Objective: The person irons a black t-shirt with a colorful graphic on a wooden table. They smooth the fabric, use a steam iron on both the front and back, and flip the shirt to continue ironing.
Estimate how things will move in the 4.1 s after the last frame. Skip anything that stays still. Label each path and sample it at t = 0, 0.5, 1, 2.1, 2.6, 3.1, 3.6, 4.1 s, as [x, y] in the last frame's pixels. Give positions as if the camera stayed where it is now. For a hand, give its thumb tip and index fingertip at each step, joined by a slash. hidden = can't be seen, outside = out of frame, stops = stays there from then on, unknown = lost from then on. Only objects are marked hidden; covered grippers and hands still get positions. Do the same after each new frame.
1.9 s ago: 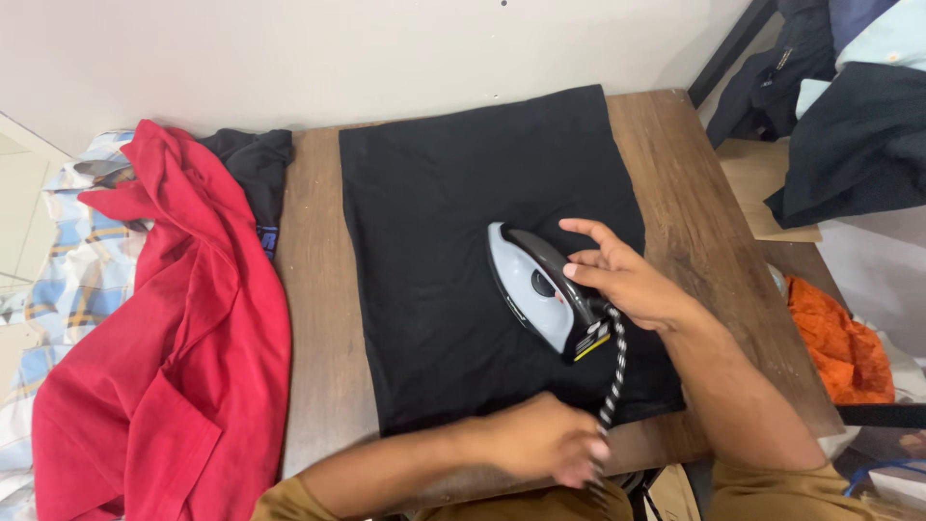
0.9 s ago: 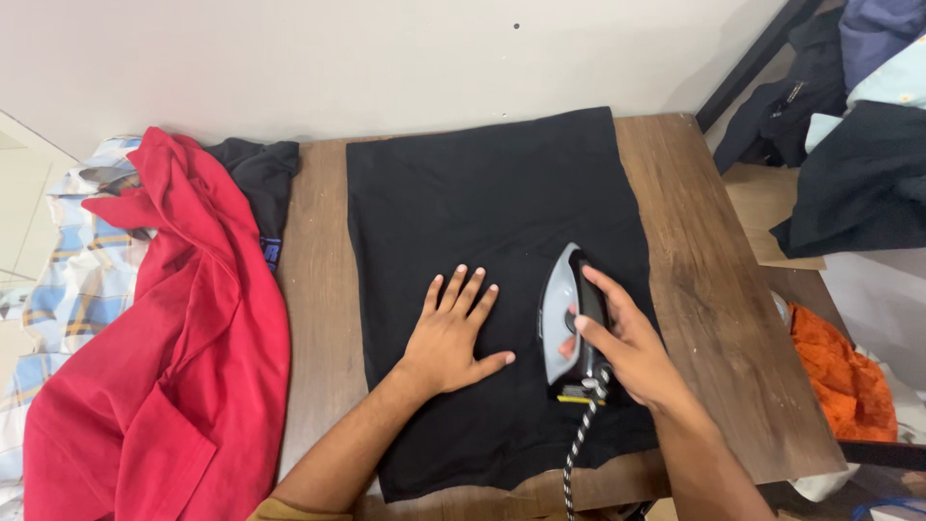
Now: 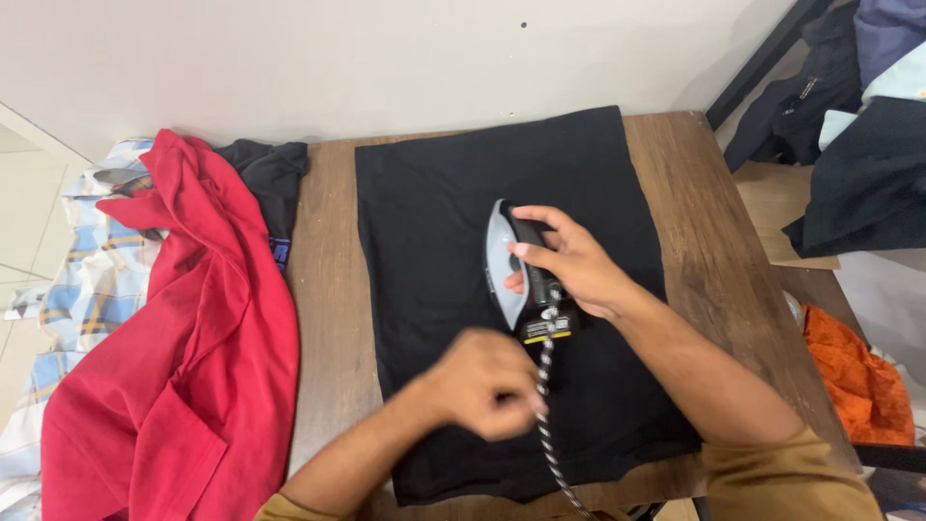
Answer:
light blue and black iron: [524, 272] [502, 254] [560, 247] [592, 288] [583, 333] [532, 314] [478, 297] [492, 270]
left hand: [526, 404]/[523, 396] [460, 290]/[450, 248] [456, 287]/[445, 245] [453, 284]/[440, 244] [422, 270]/[411, 231] [416, 266]/[406, 230] [396, 254]/[397, 223] [401, 254]/[393, 222]
right hand: [522, 250]/[515, 215] [502, 230]/[496, 200] [562, 230]/[573, 189] [613, 280]/[578, 250] [603, 325]/[558, 304] [540, 308]/[503, 290] [484, 284]/[448, 275] [496, 248]/[470, 231]

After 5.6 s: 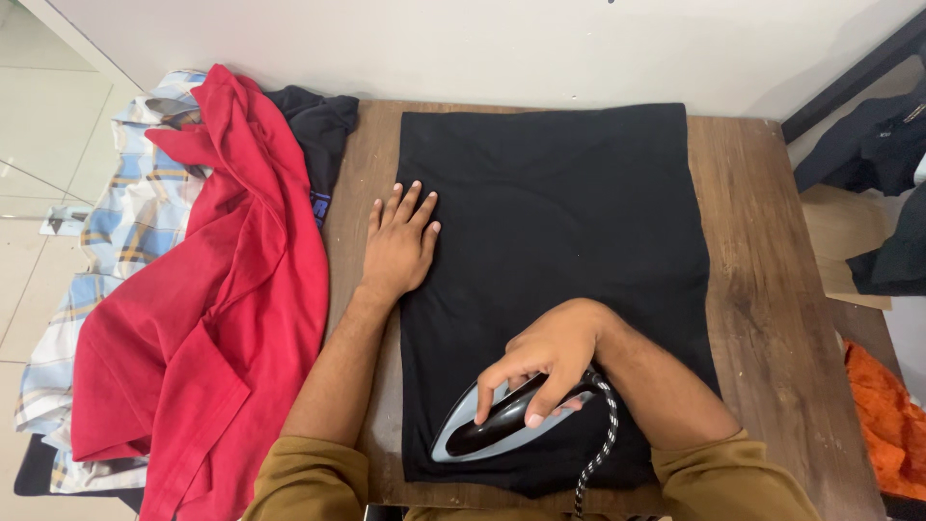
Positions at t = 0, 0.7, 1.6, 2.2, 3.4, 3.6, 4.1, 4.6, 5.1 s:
light blue and black iron: [503, 417] [521, 329] stops
black t-shirt: [553, 297] [553, 297] [560, 332] [550, 339] [551, 299] [550, 301] [550, 295] [555, 287] [555, 287]
left hand: [435, 226]/[431, 194] [435, 229]/[433, 199] [457, 195]/[457, 184] [429, 175]/[401, 171] [422, 159]/[405, 141] [409, 150]/[411, 138] [455, 156]/[447, 136] [485, 167]/[474, 137] [456, 138]/[461, 131]
right hand: [532, 421]/[481, 420] [545, 223]/[524, 208] [613, 211]/[629, 184] [686, 175]/[715, 173] [679, 155]/[702, 134] [693, 150]/[701, 132] [623, 151]/[632, 131] [616, 153]/[653, 124] [507, 315]/[477, 254]

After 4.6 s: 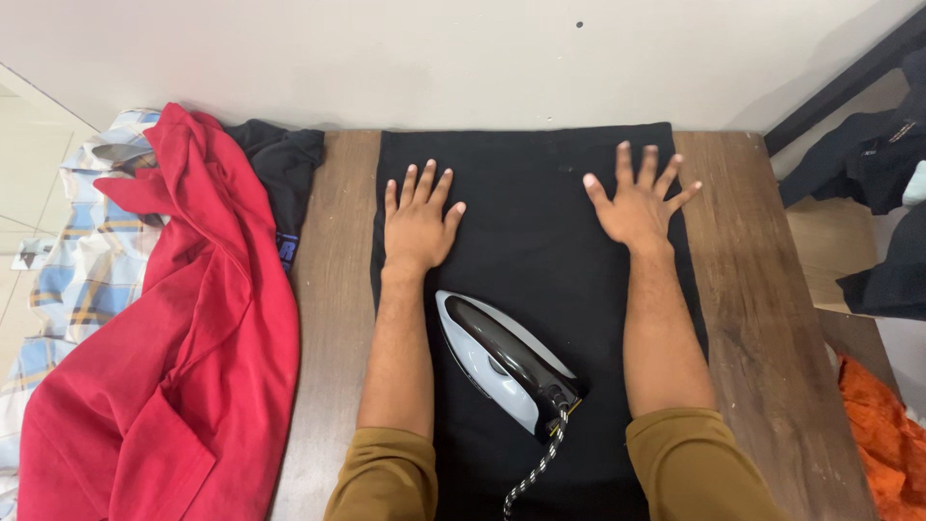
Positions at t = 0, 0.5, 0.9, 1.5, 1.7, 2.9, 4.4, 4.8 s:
light blue and black iron: [506, 363] [507, 365] [523, 236] [464, 240] [444, 212] [559, 211] [564, 266] [610, 205]
left hand: [459, 200]/[446, 168] [426, 174]/[432, 165] [390, 168]/[413, 162] [344, 171]/[378, 151] [336, 175]/[372, 154] [470, 209]/[443, 168] [443, 197]/[444, 171] [437, 203]/[441, 177]
right hand: [592, 179]/[628, 147] [486, 365]/[453, 298] [513, 200]/[526, 174] [463, 226]/[457, 191] [437, 193]/[441, 159] [569, 188]/[573, 158] [597, 257]/[566, 225] [630, 183]/[626, 160]

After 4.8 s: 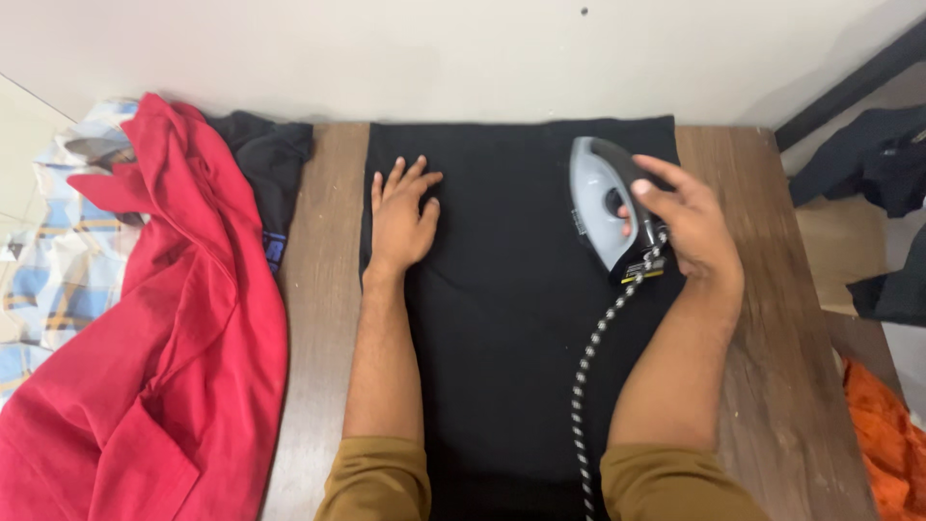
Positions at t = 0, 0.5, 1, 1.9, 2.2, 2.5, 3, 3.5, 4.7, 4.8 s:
light blue and black iron: [616, 210] [632, 228] [481, 246] [459, 293] [447, 268] [440, 268] [495, 218] [482, 230] [439, 270] [455, 299]
left hand: [434, 206]/[439, 178] [423, 207]/[435, 176] [391, 166]/[393, 149] [394, 166]/[399, 153] [396, 166]/[398, 155] [394, 166]/[397, 155] [410, 169]/[404, 158] [413, 170]/[413, 164] [381, 165]/[393, 158] [388, 170]/[395, 163]
right hand: [639, 192]/[636, 166] [652, 220]/[647, 183] [478, 235]/[474, 191] [447, 268]/[426, 219] [434, 248]/[424, 200] [424, 242]/[414, 198] [500, 184]/[516, 151] [481, 200]/[496, 163] [417, 232]/[420, 189] [434, 264]/[438, 218]

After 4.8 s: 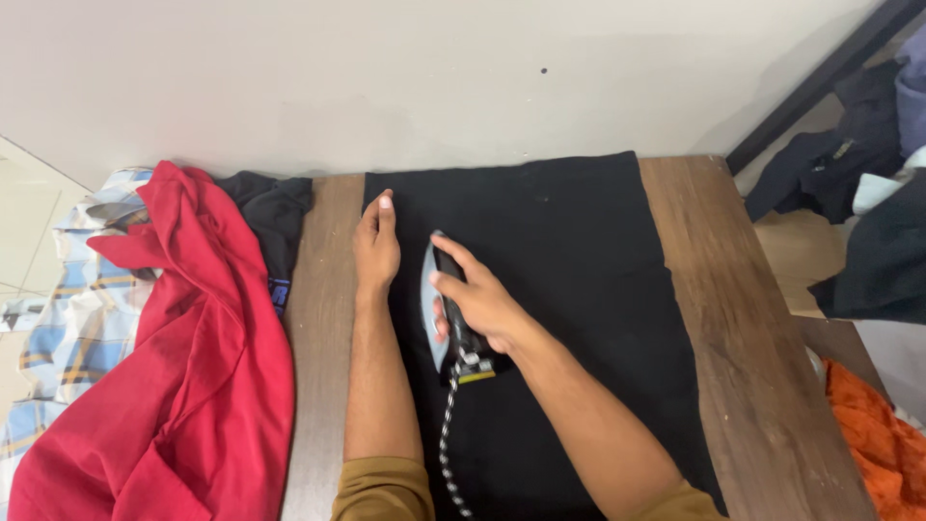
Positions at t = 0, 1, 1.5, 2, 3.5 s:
light blue and black iron: [454, 310] [477, 299] [531, 345] [550, 263] [613, 280]
left hand: [384, 200]/[389, 194] [436, 225]/[432, 210] [480, 264]/[453, 218] [478, 254]/[453, 215] [474, 253]/[452, 216]
right hand: [433, 278]/[433, 238] [460, 265]/[460, 230] [518, 311]/[512, 275] [541, 224]/[538, 198] [610, 236]/[601, 211]

